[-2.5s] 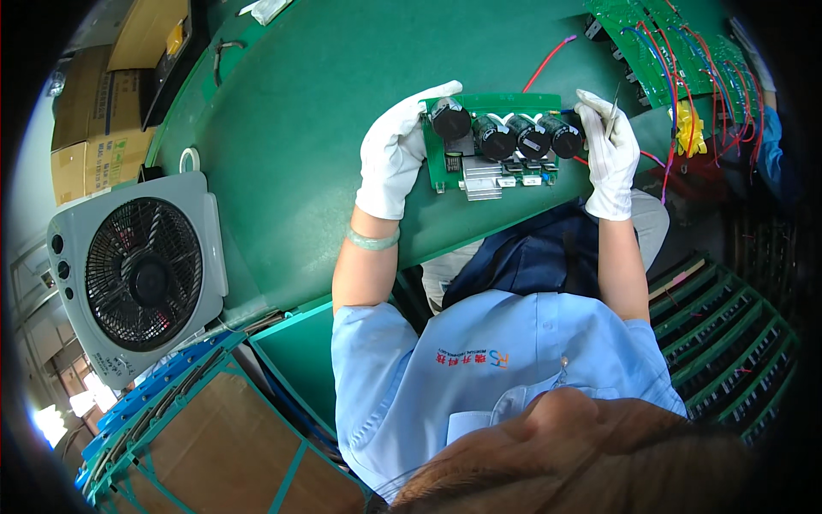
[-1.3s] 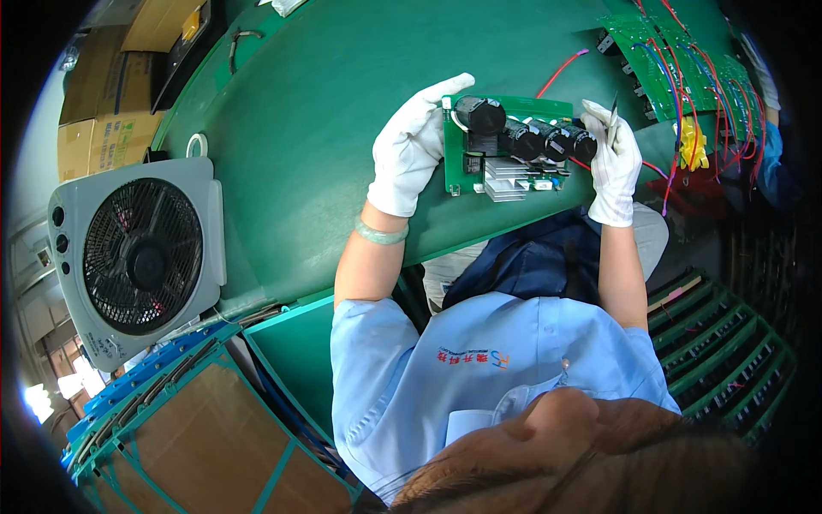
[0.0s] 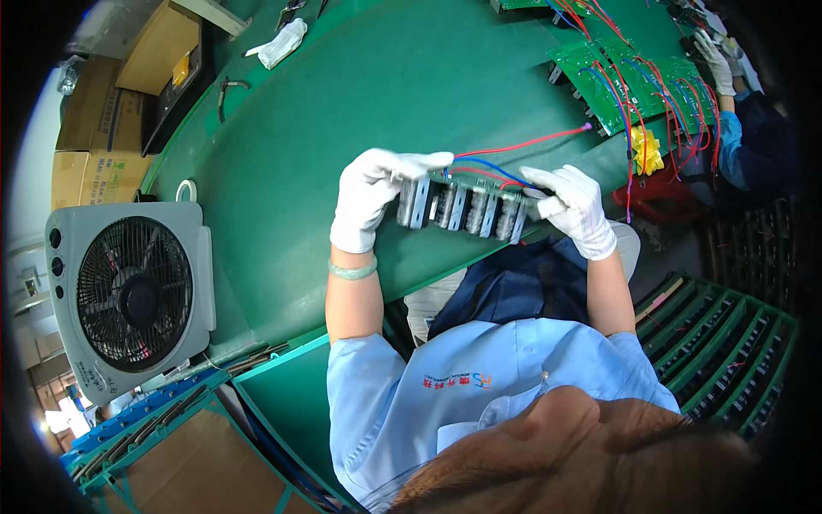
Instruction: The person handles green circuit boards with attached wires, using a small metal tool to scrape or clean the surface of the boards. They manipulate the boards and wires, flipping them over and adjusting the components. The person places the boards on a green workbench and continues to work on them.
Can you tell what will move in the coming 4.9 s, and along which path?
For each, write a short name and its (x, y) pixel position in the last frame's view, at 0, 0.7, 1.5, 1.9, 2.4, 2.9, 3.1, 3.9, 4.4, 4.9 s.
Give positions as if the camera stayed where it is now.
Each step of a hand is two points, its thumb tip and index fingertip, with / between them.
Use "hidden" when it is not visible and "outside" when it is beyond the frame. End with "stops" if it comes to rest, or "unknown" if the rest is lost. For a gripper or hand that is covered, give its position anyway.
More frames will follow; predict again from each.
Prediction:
left hand: (397, 187)/(419, 173) (395, 153)/(398, 151) (400, 149)/(406, 153) (402, 146)/(407, 150) (384, 145)/(396, 149) (393, 216)/(386, 182) (401, 210)/(396, 182) (412, 232)/(411, 181) stops
right hand: (538, 194)/(531, 172) (613, 198)/(619, 178) (534, 259)/(525, 244) (523, 266)/(505, 253) (534, 241)/(515, 247) (528, 235)/(513, 236) (522, 243)/(508, 236) (520, 261)/(525, 242) (516, 263)/(525, 243) (513, 265)/(520, 244)

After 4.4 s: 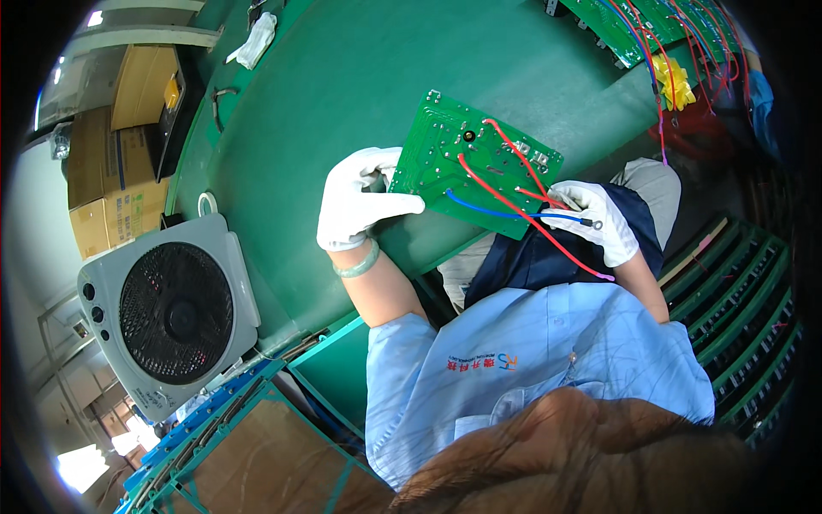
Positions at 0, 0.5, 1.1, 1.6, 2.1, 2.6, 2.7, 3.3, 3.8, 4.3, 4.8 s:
green circuit board with red and blue wires: (475, 163) (476, 166) (477, 162) (474, 151) (482, 122) (535, 34) (530, 34) (544, 41) (539, 39) (529, 28) (539, 29)
green circuit board with red and blue wires: hidden hidden hidden outside outside outside outside outside outside outside (386, 40)
small utility knife with metal blade: hidden hidden hidden (540, 198) (559, 178) (596, 99) (593, 100) (596, 91) (591, 90) (587, 82) (599, 81)
left hand: (420, 212)/(411, 155) (419, 213)/(412, 158) (417, 184)/(412, 149) (421, 138)/(388, 100) (479, 168)/(409, 121) (527, 71)/(471, 19) (490, 52)/(464, 29) outside outside outside (382, 26)/(352, 31)
right hand: (545, 222)/(553, 198) (542, 224)/(548, 199) (539, 224)/(540, 208) (530, 222)/(525, 212) (548, 196)/(539, 191) (588, 105)/(592, 94) (588, 107)/(591, 95) (592, 97)/(579, 100) (589, 92)/(573, 97) (580, 82)/(570, 94) (593, 84)/(580, 93)

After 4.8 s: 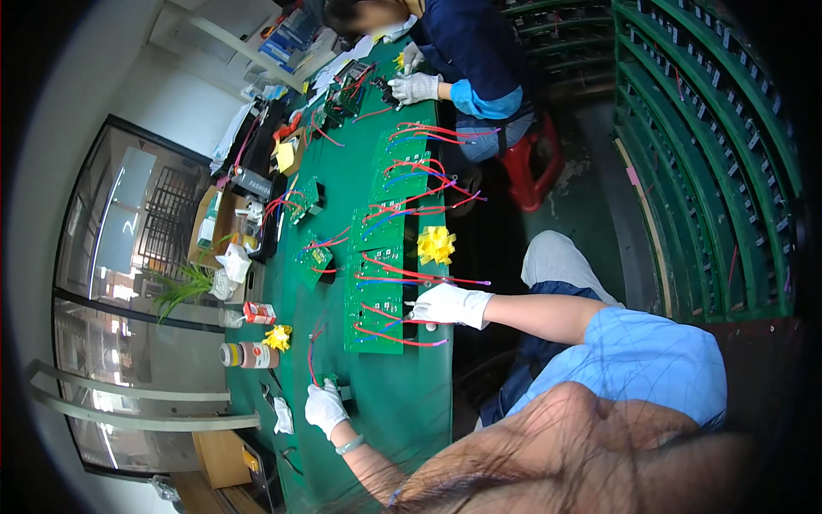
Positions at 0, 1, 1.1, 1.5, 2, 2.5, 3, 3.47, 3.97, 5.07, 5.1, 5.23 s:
green circuit board with red and blue wires: (375, 319) (369, 339) stops
green circuit board with red and blue wires: (333, 391) (386, 436) (387, 435) (390, 430) (383, 409) (394, 429) (397, 433) stops
small utility knife with metal blade: (419, 305) (427, 393) (431, 396) (438, 396) (402, 364) (408, 385) (412, 409) (406, 405) (416, 404) (408, 404) stops
left hand: (329, 380)/(320, 392) (379, 437)/(384, 430) (380, 436)/(384, 427) (377, 431)/(378, 424) (386, 435)/(405, 437) (367, 442)/(366, 431) (378, 435)/(370, 425) (382, 434)/(369, 424) (383, 431)/(366, 421) stops
right hand: (416, 313)/(422, 321) (426, 396)/(415, 392) (433, 397)/(420, 396) (441, 402)/(426, 401) (409, 380)/(391, 356) (418, 408)/(394, 378) (420, 409)/(411, 397) (417, 406)/(410, 395) (422, 406)/(416, 395) (420, 406)/(398, 406) stops

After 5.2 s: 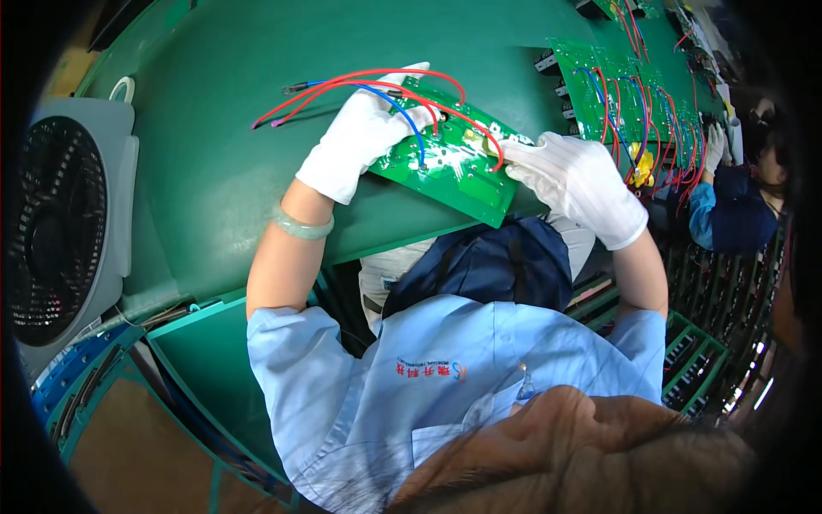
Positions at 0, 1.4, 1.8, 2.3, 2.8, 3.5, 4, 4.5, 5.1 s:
green circuit board with red and blue wires: (452, 152) (450, 166) (448, 164) (448, 167) (453, 114) stops
small utility knife with metal blade: (511, 154) (631, 193) (624, 197) (650, 232) (560, 161) (549, 137) (446, 177) stops
left hand: (437, 115)/(430, 72) (428, 122)/(428, 82) (427, 120)/(429, 79) (416, 111)/(421, 90) (404, 81)/(395, 57) (387, 63)/(396, 58) (386, 63)/(400, 59) stops
right hand: (520, 173)/(504, 144) (623, 192)/(633, 177) (616, 198)/(634, 174) (634, 222)/(657, 210) (557, 169)/(551, 137) (539, 150)/(552, 129) (462, 196)/(460, 163) (458, 202)/(459, 171) (454, 206)/(458, 178)

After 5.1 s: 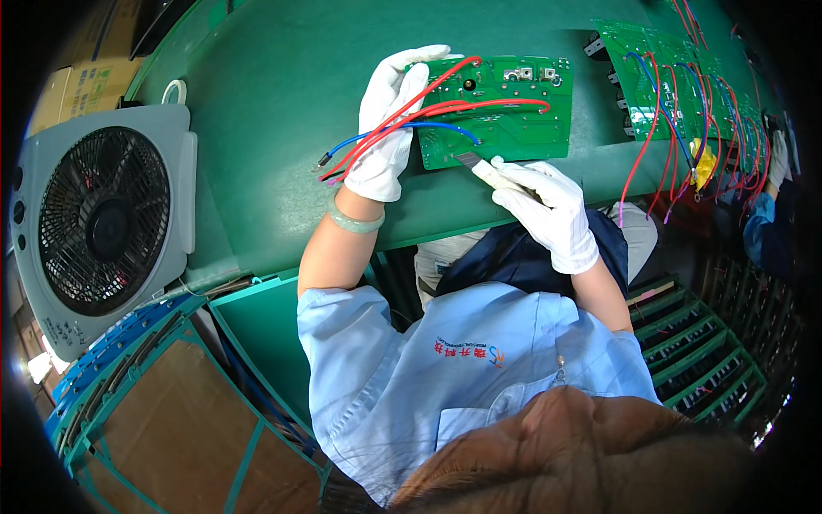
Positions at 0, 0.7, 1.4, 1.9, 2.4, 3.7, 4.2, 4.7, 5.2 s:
green circuit board with red and blue wires: (493, 111) (499, 115) (502, 119) (504, 117) (504, 116) (488, 105) (492, 105) (476, 103) hidden
small utility knife with metal blade: (488, 172) (488, 182) (598, 134) (582, 122) (579, 123) (576, 122) (579, 120) (583, 114) (563, 106)
left hand: (423, 65)/(436, 54) (431, 72)/(440, 56) (433, 84)/(443, 57) (412, 82)/(438, 61) (423, 81)/(437, 60) (429, 80)/(425, 64) (417, 75)/(411, 60) (401, 73)/(401, 56) unknown
right hand: (501, 200)/(504, 172) (504, 203)/(503, 175) (591, 152)/(604, 123) (580, 144)/(594, 118) (576, 143)/(590, 118) (574, 144)/(594, 114) (580, 142)/(597, 113) (577, 141)/(583, 107) (554, 131)/(565, 101)

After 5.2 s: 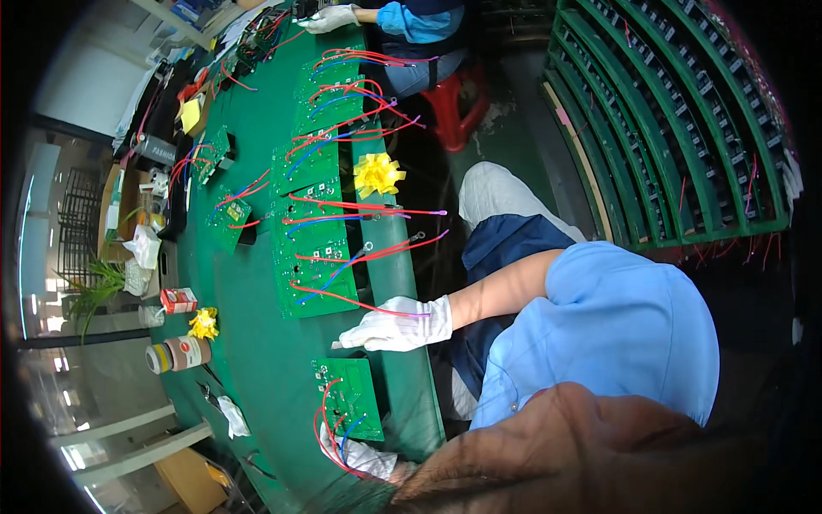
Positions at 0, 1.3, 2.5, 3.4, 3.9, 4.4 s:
small utility knife with metal blade: (352, 342) (350, 342) (348, 340) (367, 325) (360, 331) (360, 327)

